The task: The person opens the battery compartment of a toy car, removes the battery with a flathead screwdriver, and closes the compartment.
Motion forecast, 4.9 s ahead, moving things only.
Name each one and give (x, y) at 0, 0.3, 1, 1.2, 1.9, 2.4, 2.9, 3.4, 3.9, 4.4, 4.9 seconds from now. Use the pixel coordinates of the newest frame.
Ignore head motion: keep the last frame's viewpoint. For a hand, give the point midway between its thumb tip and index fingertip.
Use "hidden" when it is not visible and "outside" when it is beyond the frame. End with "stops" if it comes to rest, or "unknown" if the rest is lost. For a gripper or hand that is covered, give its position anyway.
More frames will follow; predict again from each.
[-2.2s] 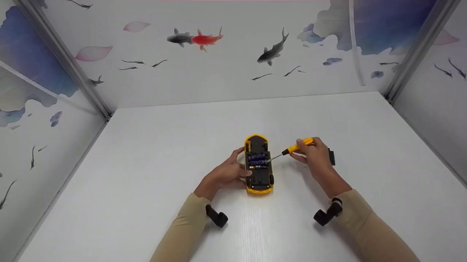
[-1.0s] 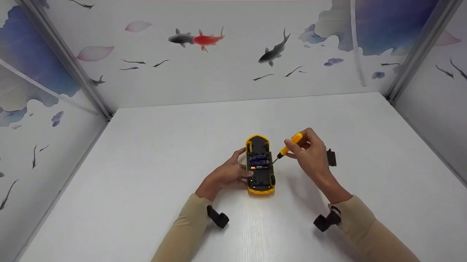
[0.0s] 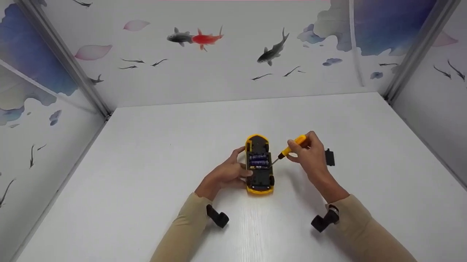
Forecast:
yellow-handled screwdriver: (288, 150) (290, 154) (291, 148) (296, 147) (302, 134) (296, 138) (294, 141) (289, 144) (281, 140) stops
right hand: (295, 143) (299, 144) (301, 136) (307, 132) (305, 122) (298, 129) (297, 134) (296, 134) (293, 132) (288, 139) (282, 139)

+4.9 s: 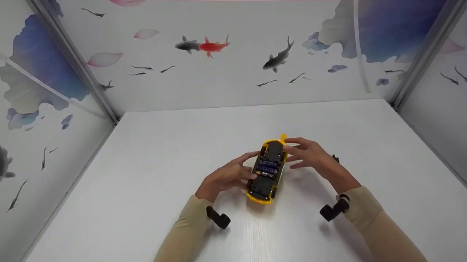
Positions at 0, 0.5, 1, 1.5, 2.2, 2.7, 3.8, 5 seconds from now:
yellow toy car: (267, 172) (268, 171) (273, 162) (277, 154) (277, 152) (277, 158) (276, 170) (274, 178)
blue AA battery: (269, 164) (271, 164) (277, 155) (281, 150) (279, 149) (280, 156) (280, 172) (280, 172)
blue AA battery: (268, 170) (269, 169) (273, 160) (276, 152) (273, 150) (274, 156) (273, 176) (273, 176)
black and gold AA battery: (266, 175) (265, 174) (269, 164) (271, 154) (268, 151) (269, 157) (268, 176) (268, 176)
left hand: (262, 165) (261, 164) (257, 155) (253, 150) (252, 151) (253, 155) (257, 165) (256, 171)
right hand: (287, 145) (288, 144) (300, 141) (306, 145) (308, 149) (307, 155) (302, 156) (282, 177)

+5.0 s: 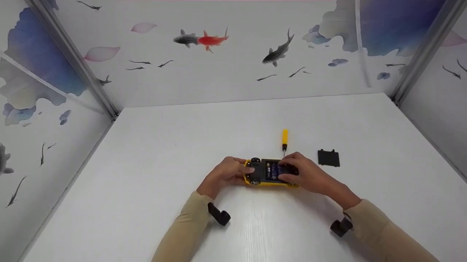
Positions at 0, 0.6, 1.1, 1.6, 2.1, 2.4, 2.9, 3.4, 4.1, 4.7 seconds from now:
blue AA battery: (279, 170) (278, 169) (278, 171) (278, 169) (278, 169) (281, 162) (291, 151) (289, 153) stops
right hand: (282, 171) (281, 169) (283, 165) (281, 171) (281, 171) (284, 163) (292, 152) (290, 155) (291, 152) (279, 162)

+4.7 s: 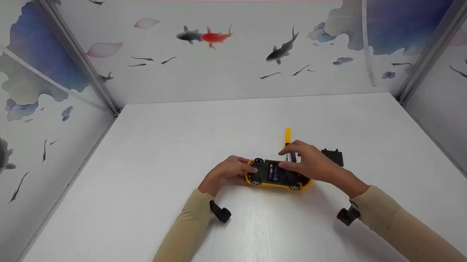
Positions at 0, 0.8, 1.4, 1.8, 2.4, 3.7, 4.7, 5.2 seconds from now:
blue AA battery: (276, 172) (276, 170) (275, 171) (277, 173) (294, 156) (300, 152) stops
right hand: (282, 161) (276, 174) (277, 175) (279, 177) (295, 157) (300, 153) (295, 151) (278, 164)

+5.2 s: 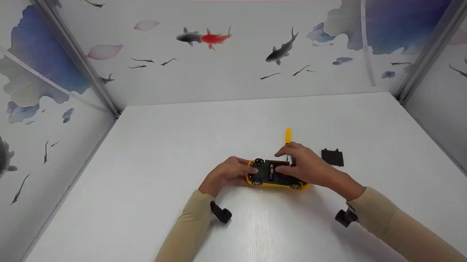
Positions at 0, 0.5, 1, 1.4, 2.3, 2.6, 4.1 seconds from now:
black and gold AA battery: (271, 172) (271, 171) (272, 170) (272, 170) (272, 171) (273, 172) (310, 152)
right hand: (279, 164) (272, 175) (272, 174) (273, 170) (273, 177) (274, 177) (310, 154)

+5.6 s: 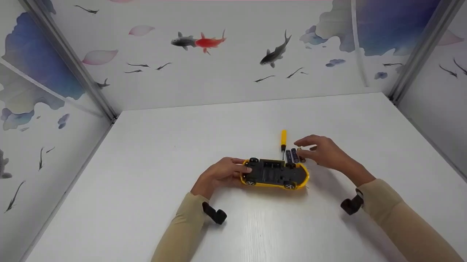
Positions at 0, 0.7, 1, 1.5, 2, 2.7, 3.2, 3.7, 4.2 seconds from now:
yellow toy car: (274, 174) (262, 142) (260, 135) (263, 135) (265, 137) (258, 149) (257, 154) stops
left hand: (253, 166) (242, 146) (242, 141) (247, 141) (255, 148) (252, 145) (252, 147) stops
right hand: (298, 149) (288, 143) (282, 142) (282, 133) (279, 130) (272, 138) (270, 142) (274, 145) (289, 142)

